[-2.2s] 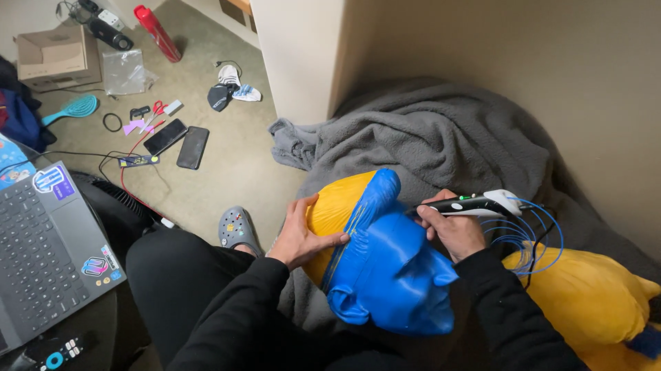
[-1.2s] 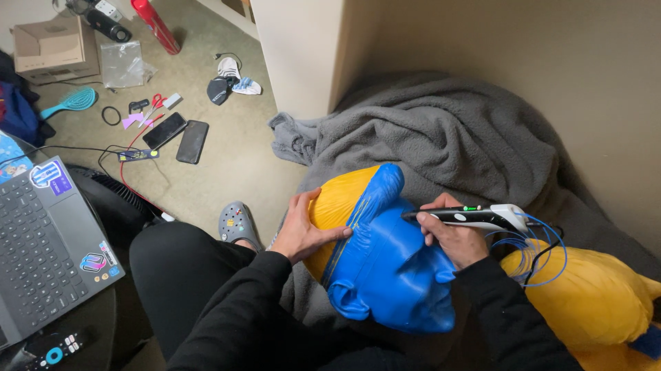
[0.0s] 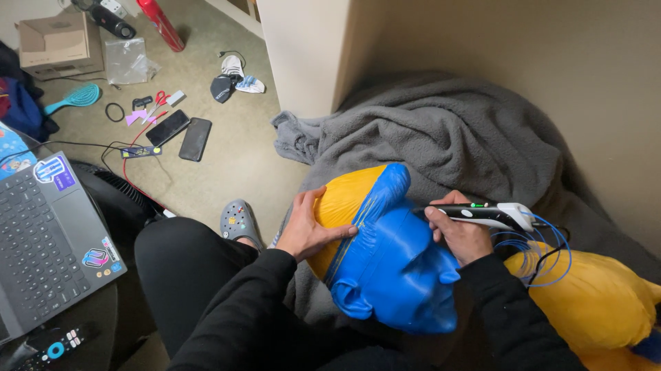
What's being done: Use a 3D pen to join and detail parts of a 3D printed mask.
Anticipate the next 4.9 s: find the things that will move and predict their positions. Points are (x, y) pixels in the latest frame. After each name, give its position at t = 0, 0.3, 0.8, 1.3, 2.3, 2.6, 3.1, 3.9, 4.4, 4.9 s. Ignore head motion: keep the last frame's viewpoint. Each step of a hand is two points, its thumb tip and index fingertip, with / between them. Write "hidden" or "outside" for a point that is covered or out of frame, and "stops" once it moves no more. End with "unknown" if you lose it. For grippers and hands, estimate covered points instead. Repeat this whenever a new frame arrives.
blue and yellow 3D printed head mask: (381, 248) (379, 248) (377, 249) (375, 251) (373, 248) (374, 249) (375, 249) (400, 243) (382, 239) (378, 253)
black and white 3D pen: (476, 213) (472, 221) (469, 233) (462, 248) (439, 284) (430, 297) (441, 313) (550, 320) (500, 318) (484, 228)
left hand: (353, 233)/(321, 187) (353, 230)/(321, 186) (354, 229)/(320, 185) (357, 227)/(322, 184) (361, 223)/(324, 183) (361, 223)/(325, 183) (358, 229)/(318, 185) (316, 209)/(319, 186) (327, 216)/(321, 182) (318, 246)/(323, 208)
right hand: (429, 210)/(434, 210) (424, 217)/(430, 216) (417, 229)/(423, 226) (409, 241)/(419, 238) (393, 271)/(403, 263) (387, 285)/(398, 275) (391, 302)/(398, 291) (527, 304)/(520, 285) (460, 304)/(460, 286) (432, 223)/(435, 224)

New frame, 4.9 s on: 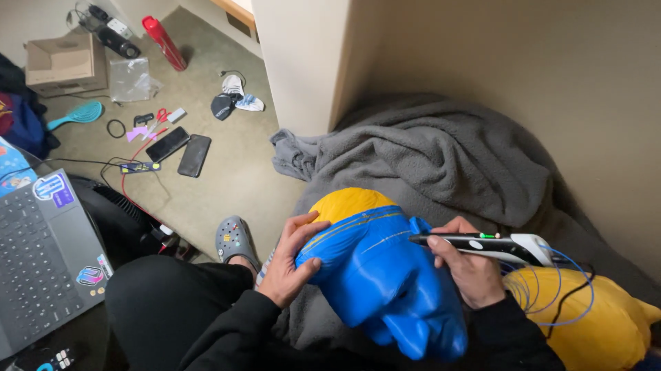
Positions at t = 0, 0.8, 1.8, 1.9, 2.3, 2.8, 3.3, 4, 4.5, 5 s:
blue and yellow 3D printed head mask: (380, 270) (376, 279) (370, 280) stops
black and white 3D pen: (483, 245) (480, 242) (479, 242) (479, 242) (478, 243) (477, 243) (473, 245) (469, 246) (464, 251) (460, 256)
left hand: (320, 262)/(325, 224) (327, 295)/(334, 252) (326, 296)/(334, 252) (327, 295)/(334, 252) (327, 295)/(335, 252) (327, 294)/(337, 250) (328, 292)/(338, 249) (329, 293)/(340, 249) (332, 290)/(342, 246) (339, 286)/(347, 244)
right hand: (432, 240)/(435, 241) (433, 245)/(442, 250) (431, 247)/(441, 253) (430, 247)/(440, 254) (428, 247)/(438, 254) (427, 248)/(436, 255) (421, 251)/(430, 258) (417, 256)/(425, 258) (410, 259)/(418, 261) (406, 263)/(415, 264)

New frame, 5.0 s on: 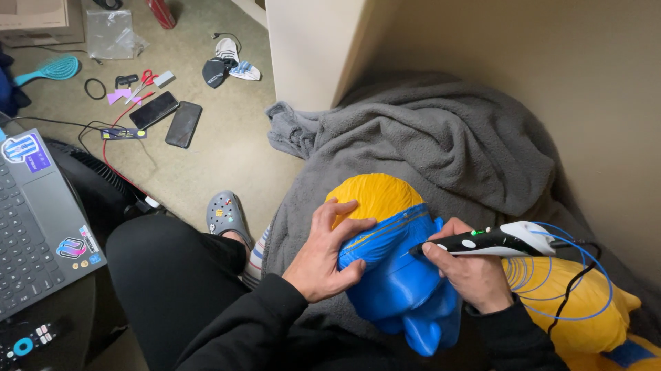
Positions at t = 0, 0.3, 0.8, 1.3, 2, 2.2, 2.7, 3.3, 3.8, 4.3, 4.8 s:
blue and yellow 3D printed head mask: (393, 260) (396, 259) (402, 258) (404, 256) (407, 251) (409, 249) (403, 253) (378, 247) stops
black and white 3D pen: (483, 242) (485, 245) (485, 251) (484, 262) (464, 288) (456, 297) (498, 313) (473, 250) (468, 248) stops
left hand: (359, 268)/(369, 224) (367, 264)/(376, 222) (380, 261)/(387, 219) (392, 259)/(398, 215) (407, 254)/(408, 210) (408, 254)/(410, 210) (381, 245)/(385, 204) (336, 222)/(333, 195) (339, 225)/(335, 195) (345, 225)/(341, 195) (351, 227)/(346, 195)
right hand: (425, 247)/(433, 248) (426, 248)/(434, 249) (426, 252)/(436, 252) (422, 258)/(435, 258) (410, 271)/(428, 268) (405, 279)/(422, 273) (431, 293)/(441, 283) (426, 236)/(431, 234) (421, 232)/(429, 232) (420, 234)/(427, 233) (416, 237)/(424, 236)

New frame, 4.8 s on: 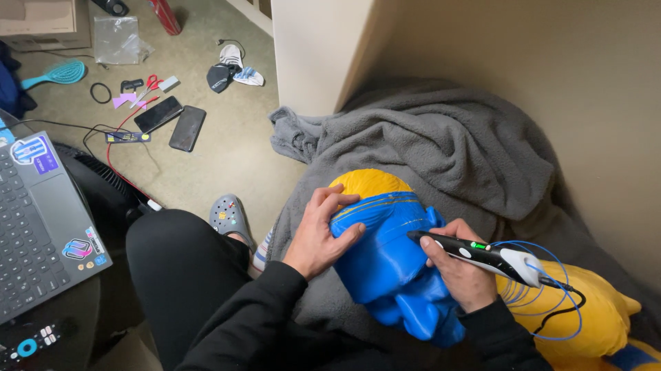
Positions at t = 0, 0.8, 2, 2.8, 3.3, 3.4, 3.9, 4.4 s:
black and white 3D pen: (475, 254) (470, 260) (489, 264) (503, 252) (502, 255) (500, 256) (494, 260) (483, 267)
left hand: (360, 230)/(355, 198) (367, 232)/(361, 197) (379, 242)/(370, 203) stops
right hand: (424, 241)/(432, 239) (414, 249)/(424, 248) (432, 250)/(441, 250) (456, 237)/(462, 238) (453, 239)/(458, 239) (451, 240)/(457, 240) (439, 245)/(446, 245) (425, 254)/(435, 253)

